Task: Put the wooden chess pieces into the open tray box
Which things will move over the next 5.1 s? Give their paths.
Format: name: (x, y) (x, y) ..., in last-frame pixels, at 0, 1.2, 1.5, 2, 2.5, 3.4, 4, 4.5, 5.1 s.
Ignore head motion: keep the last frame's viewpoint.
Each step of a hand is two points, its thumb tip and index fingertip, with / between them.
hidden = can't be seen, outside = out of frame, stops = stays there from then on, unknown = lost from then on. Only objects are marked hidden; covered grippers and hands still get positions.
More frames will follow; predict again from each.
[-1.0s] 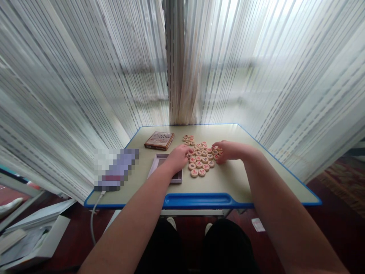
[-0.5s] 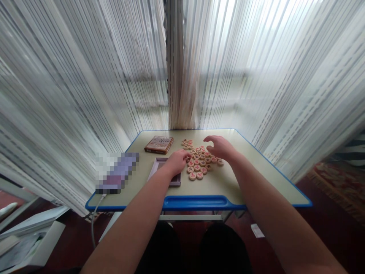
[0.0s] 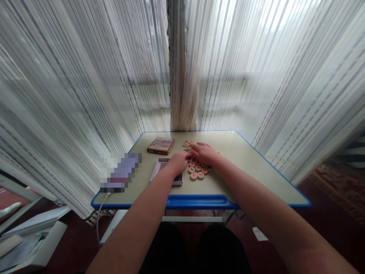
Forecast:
shallow white tray box: (167, 172) (170, 170) (173, 169) (171, 168) stops
round wooden chess piece with red character: hidden hidden hidden hidden hidden (192, 146) (180, 159) stops
left hand: (185, 159)/(192, 155) (180, 158)/(181, 158) (178, 157)/(179, 157) (175, 155)/(180, 155) (176, 153)/(179, 154) (175, 151)/(178, 147) (175, 154)/(178, 153) stops
right hand: (191, 150)/(189, 145) (195, 151)/(193, 150) (196, 144)/(191, 144) (189, 148)/(189, 148) (189, 149)/(189, 148) (191, 146)/(191, 143) (181, 160)/(179, 162) (180, 158)/(181, 158) (182, 156)/(182, 158)

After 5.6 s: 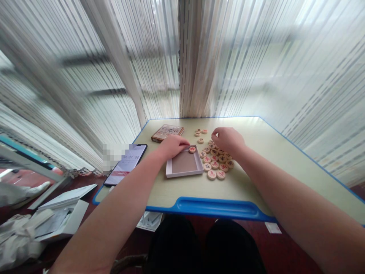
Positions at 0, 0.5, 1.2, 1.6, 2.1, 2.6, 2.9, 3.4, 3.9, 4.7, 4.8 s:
right hand: (214, 135)/(213, 136) (214, 146)/(213, 146) (222, 139)/(224, 141) (234, 138)/(234, 135) (224, 135)/(229, 137) (225, 137)/(229, 137) (225, 136)/(229, 135) (222, 132)/(223, 136) (219, 138)/(216, 138) (222, 137)/(218, 136) (227, 138)/(223, 137)

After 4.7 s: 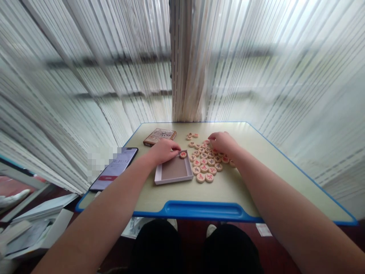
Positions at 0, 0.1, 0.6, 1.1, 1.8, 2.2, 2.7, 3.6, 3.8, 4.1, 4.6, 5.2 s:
round wooden chess piece with red character: (183, 155) (183, 155) (183, 155) (183, 155) (183, 155) (183, 155) (182, 153) (179, 147) (175, 145) (174, 145) (172, 147) (172, 146)
round wooden chess piece with red character: hidden hidden hidden hidden hidden hidden (209, 144) (204, 143) (189, 156) (184, 161) stops
left hand: (179, 151)/(181, 152) (179, 151)/(181, 152) (179, 150)/(181, 151) (178, 149)/(181, 149) (178, 150)/(180, 150) (181, 150)/(183, 149) (185, 155)/(185, 155) (182, 148)/(182, 146) (179, 145)/(178, 144) (179, 146)/(177, 145) (179, 149)/(176, 148) (180, 149)/(179, 148)
right hand: (212, 140)/(209, 139) (217, 141)/(213, 140) (214, 148)/(215, 147) (208, 147)/(211, 142) (211, 140)/(207, 140) (206, 140)/(207, 139) (207, 145)/(208, 144) (201, 144)/(203, 142) (187, 157)/(186, 154) (183, 162)/(183, 158) (184, 160)/(183, 152) (185, 161)/(183, 158)

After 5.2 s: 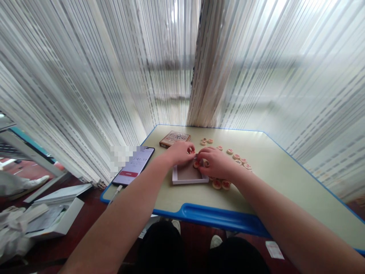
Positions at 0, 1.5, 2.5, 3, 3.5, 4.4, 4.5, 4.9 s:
round wooden chess piece with red character: (191, 151) (196, 156) stops
left hand: (195, 154)/(194, 152) (198, 160)/(199, 156) (197, 161)/(199, 157) (197, 161)/(200, 157) (198, 160)/(199, 156) stops
right hand: (200, 167)/(197, 163) (201, 164)/(203, 160) (202, 162)/(202, 162) (203, 163)/(201, 161) (202, 161)/(200, 161) (202, 160)/(200, 160) (205, 156)/(203, 157) (207, 158)/(205, 158)

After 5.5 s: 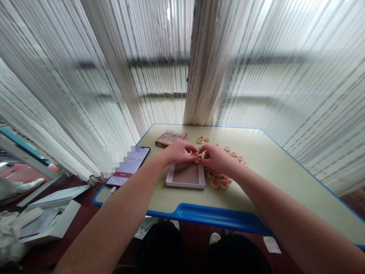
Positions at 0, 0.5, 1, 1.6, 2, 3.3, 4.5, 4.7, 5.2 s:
left hand: (198, 158)/(197, 154) (200, 162)/(197, 156) (199, 161)/(198, 158) (200, 162)/(199, 158) (200, 162)/(199, 158) (201, 162)/(199, 158) (202, 162)/(199, 158) (202, 161)/(200, 156) (193, 150)/(195, 150)
right hand: (199, 159)/(199, 155) (209, 146)/(207, 149) (214, 142)/(211, 144) (225, 133)/(221, 137) (232, 135)/(228, 139) (218, 145)/(219, 145) (217, 145)/(219, 146) (217, 145)/(218, 145) (216, 142)/(218, 142)

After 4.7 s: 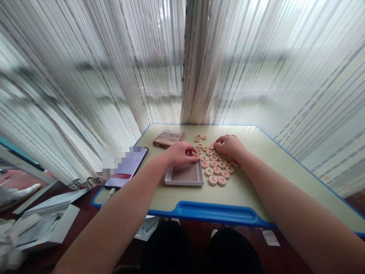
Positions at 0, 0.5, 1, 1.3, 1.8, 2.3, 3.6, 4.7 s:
round wooden chess piece with red character: (216, 145) (215, 141) (193, 165) (192, 165) (194, 165) stops
left hand: (199, 159)/(197, 154) (191, 148)/(192, 149) (188, 145)/(189, 147) (187, 150)/(189, 151) (187, 151)/(191, 151) (187, 152)/(191, 152) (187, 154)/(191, 157) (188, 154)/(191, 155)
right hand: (214, 143)/(215, 143) (212, 139)/(214, 140) (193, 168)/(193, 167) (191, 167)/(192, 167) (194, 166)/(192, 166) (195, 165)/(194, 165) (212, 143)/(211, 146) (212, 154)/(209, 154)

